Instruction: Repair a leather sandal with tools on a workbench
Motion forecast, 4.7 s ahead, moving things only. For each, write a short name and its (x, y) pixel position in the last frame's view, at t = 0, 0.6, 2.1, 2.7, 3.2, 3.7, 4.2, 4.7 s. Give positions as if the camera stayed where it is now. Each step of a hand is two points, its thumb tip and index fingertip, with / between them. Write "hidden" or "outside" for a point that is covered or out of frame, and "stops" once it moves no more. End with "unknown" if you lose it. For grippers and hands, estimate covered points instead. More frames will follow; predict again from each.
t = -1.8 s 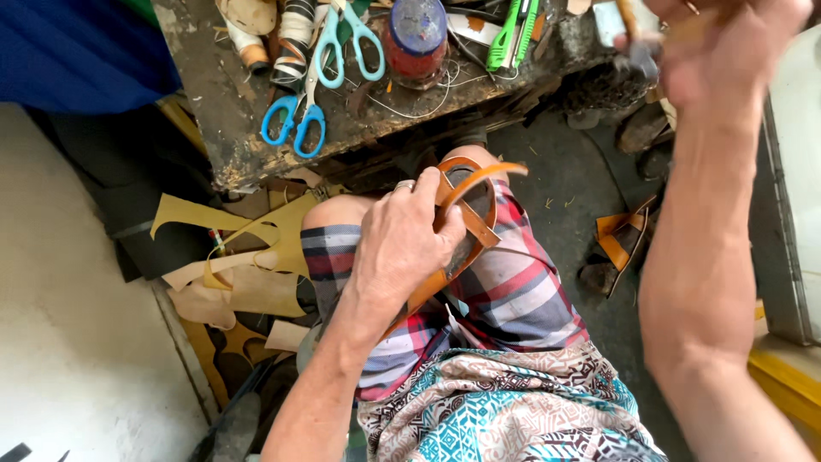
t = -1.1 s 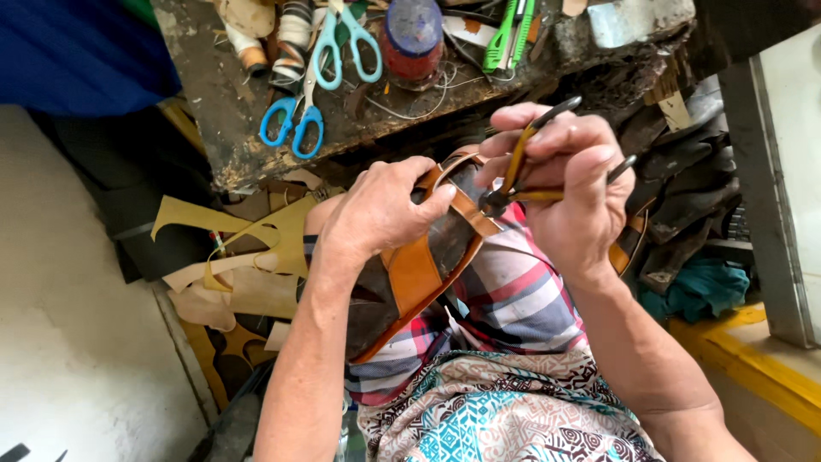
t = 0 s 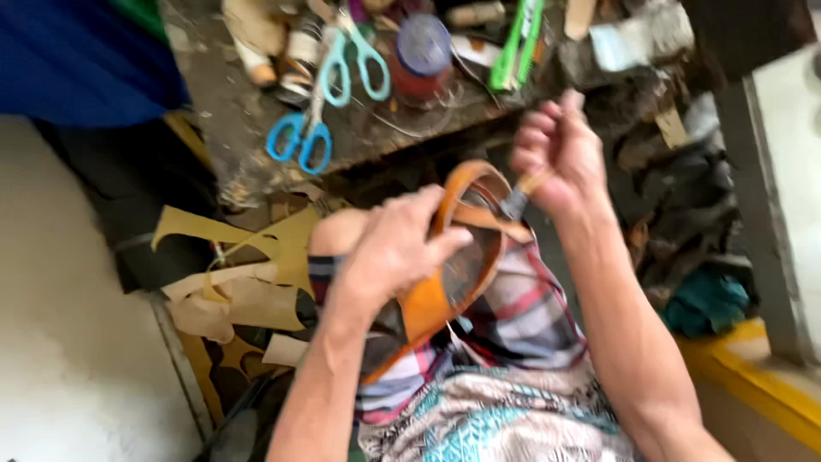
tan leather sandal: (436, 276) (449, 301) (438, 267) (439, 272) (430, 238) (443, 228) (438, 253) (458, 261)
dark shoe last: (413, 308) (410, 325) (418, 280) (408, 303) (434, 284) (473, 271) (465, 282) (478, 291)
orange-handled pliers: (523, 193) (557, 200) hidden hidden (537, 39) stops
left hand: (469, 232)/(449, 210) (525, 250)/(514, 199) (421, 311)/(402, 241) (430, 241)/(424, 267) (384, 213)/(426, 206) (406, 229)/(425, 217) (391, 250)/(445, 225) (406, 251)/(455, 224)
right hand: (587, 77)/(562, 107) (761, 116)/(656, 126) unknown

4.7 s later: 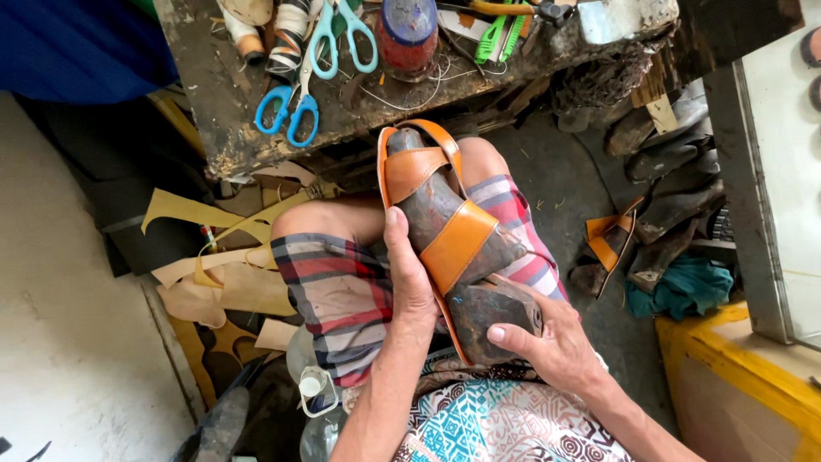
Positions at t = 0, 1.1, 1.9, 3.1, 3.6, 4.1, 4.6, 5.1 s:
tan leather sandal: (443, 225) (462, 267) (463, 285) (476, 255) (442, 256) (445, 248) (472, 254) (514, 264)
dark shoe last: (462, 254) (479, 295) (485, 311) (498, 295) (492, 322) (638, 273) (622, 213) (570, 160)
left hand: (390, 213)/(439, 189) (390, 231)/(431, 202) (373, 240)/(418, 194) (499, 316)/(445, 249) (462, 317)/(453, 274) (439, 261)/(507, 279) (428, 257)/(466, 249) (473, 251)/(508, 251)
right hand: (492, 329)/(493, 281) (517, 369)/(498, 305) (523, 393)/(511, 321) (521, 383)/(531, 322) (537, 387)/(532, 317) (647, 308)/(634, 304) (622, 206)/(617, 215) (598, 190)/(593, 190)

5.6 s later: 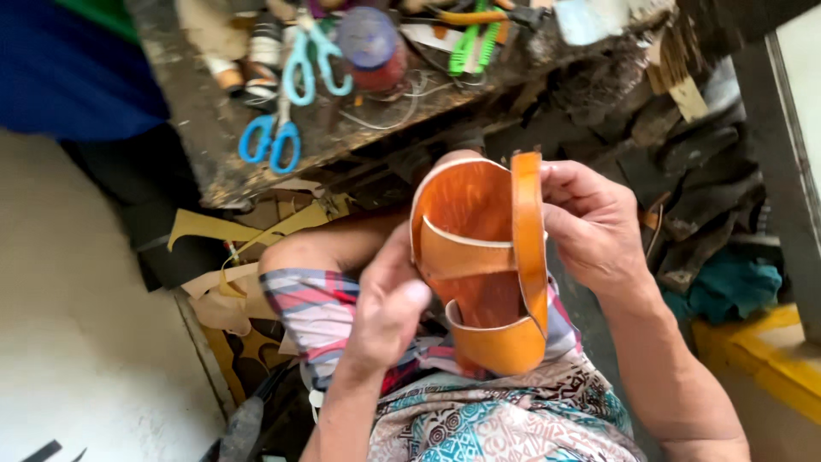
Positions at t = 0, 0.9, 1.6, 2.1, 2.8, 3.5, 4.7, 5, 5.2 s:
tan leather sandal: (481, 269) (460, 337) (443, 353) (468, 358) (469, 363) (461, 346) (470, 312) (467, 313) (460, 305)
left hand: (431, 281)/(441, 220) (387, 305)/(413, 296) (385, 325)/(410, 307) (397, 338)/(421, 314) (402, 323)/(418, 312) (383, 279)/(399, 281) (451, 265)/(412, 216) (455, 254)/(433, 233) (446, 251)/(427, 243)
right hand: (528, 207)/(527, 177) (506, 312)/(487, 280) (451, 377)/(450, 344) (445, 326)/(463, 234) (464, 316)/(481, 275) (454, 307)/(450, 235) (457, 259)/(458, 226) (458, 262)/(454, 236) (456, 254)/(453, 233)

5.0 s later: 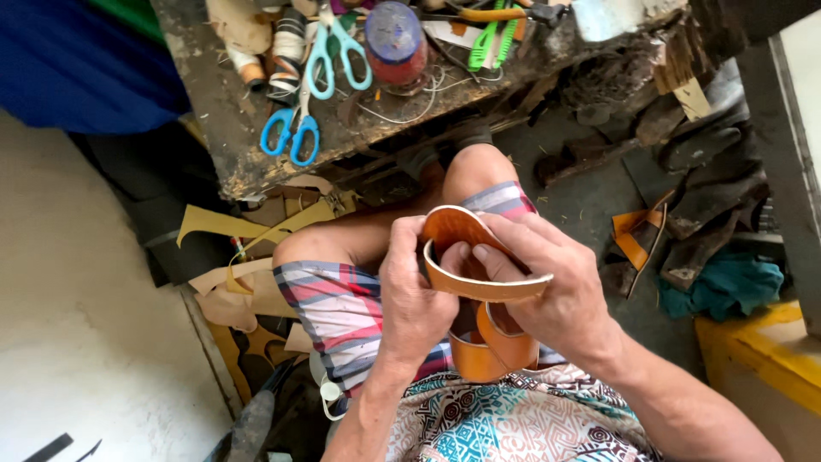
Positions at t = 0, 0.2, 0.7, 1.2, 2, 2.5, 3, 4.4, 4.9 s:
tan leather sandal: (481, 298) (473, 290) (475, 268) (478, 265) (461, 274) (453, 266) (468, 275) (513, 272) (516, 273)
light turquoise scissors: (332, 47) (332, 47) (332, 47) (332, 47) (327, 23) (295, 76) (604, 248) (605, 267) (622, 275)
left hand: (464, 242)/(442, 222) (456, 239)/(437, 232) (441, 227)/(435, 216) (442, 228)/(430, 190) (421, 227)/(410, 195) (411, 218)/(414, 191) (424, 230)/(423, 219) (472, 230)/(465, 220) (475, 228)/(471, 215)
right hand: (469, 248)/(465, 222) (466, 241)/(463, 219) (513, 108)/(517, 55) (462, 45)/(462, 31) (307, 97)/(320, 39) (280, 44)/(280, 48) (607, 255)/(566, 208) (615, 282)/(578, 244) (628, 279)/(588, 246)

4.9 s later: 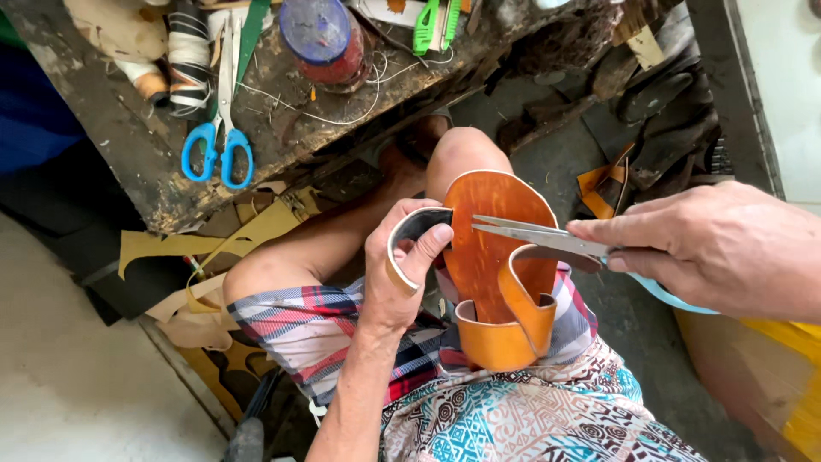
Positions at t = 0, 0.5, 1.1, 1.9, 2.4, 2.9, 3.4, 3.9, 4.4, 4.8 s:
tan leather sandal: (500, 273) (502, 276) (505, 270) (504, 264) (507, 267) (513, 274) (511, 261) (513, 261) (505, 265) (505, 263)
light turquoise scissors: (609, 257) (603, 264) (603, 250) (606, 246) (623, 250) (631, 250) (616, 257) (621, 227) (604, 248) (600, 235)
left hand: (449, 230)/(442, 215) (450, 227)/(445, 214) (457, 225)/(452, 220) (459, 220)/(454, 206) (454, 204)/(460, 208) (465, 209)/(467, 215) (465, 200)/(466, 209) (469, 196)/(466, 208) (464, 196)/(459, 205) (463, 195)/(457, 200)
right hand: (617, 263)/(570, 229) (611, 270)/(569, 234) (612, 257)/(569, 229) (605, 256)/(570, 215) (679, 271)/(650, 221) (672, 264)/(675, 231) (656, 276)/(667, 243) (650, 241)/(658, 217) (637, 263)/(648, 238) (642, 242)/(649, 219)

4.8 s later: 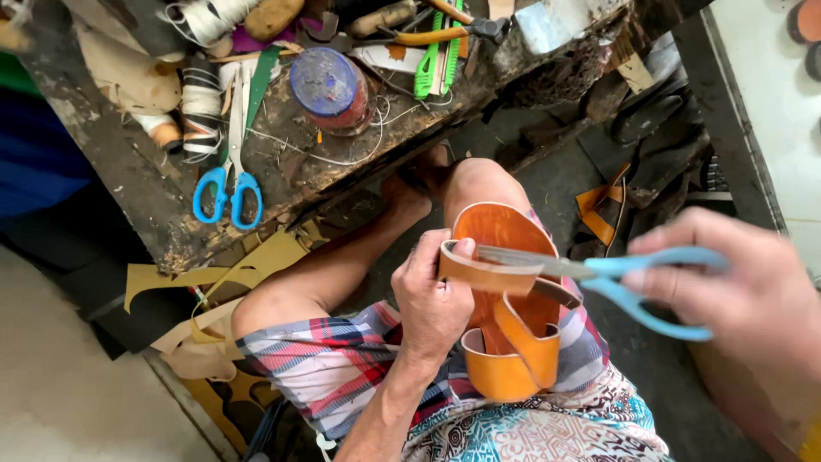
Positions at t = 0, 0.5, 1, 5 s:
tan leather sandal: (505, 305) (505, 305) (495, 307) (514, 273)
light turquoise scissors: (597, 273) (595, 254) (740, 265) (371, 44)
green utility knives: (440, 56) (440, 56) (440, 56) (522, 64)
left hand: (463, 240)/(457, 244) (461, 239)/(454, 247) (453, 238)/(449, 244) (451, 318)/(458, 271)
right hand: (638, 280)/(643, 257) (627, 254)/(629, 232) (691, 286)/(732, 299) outside

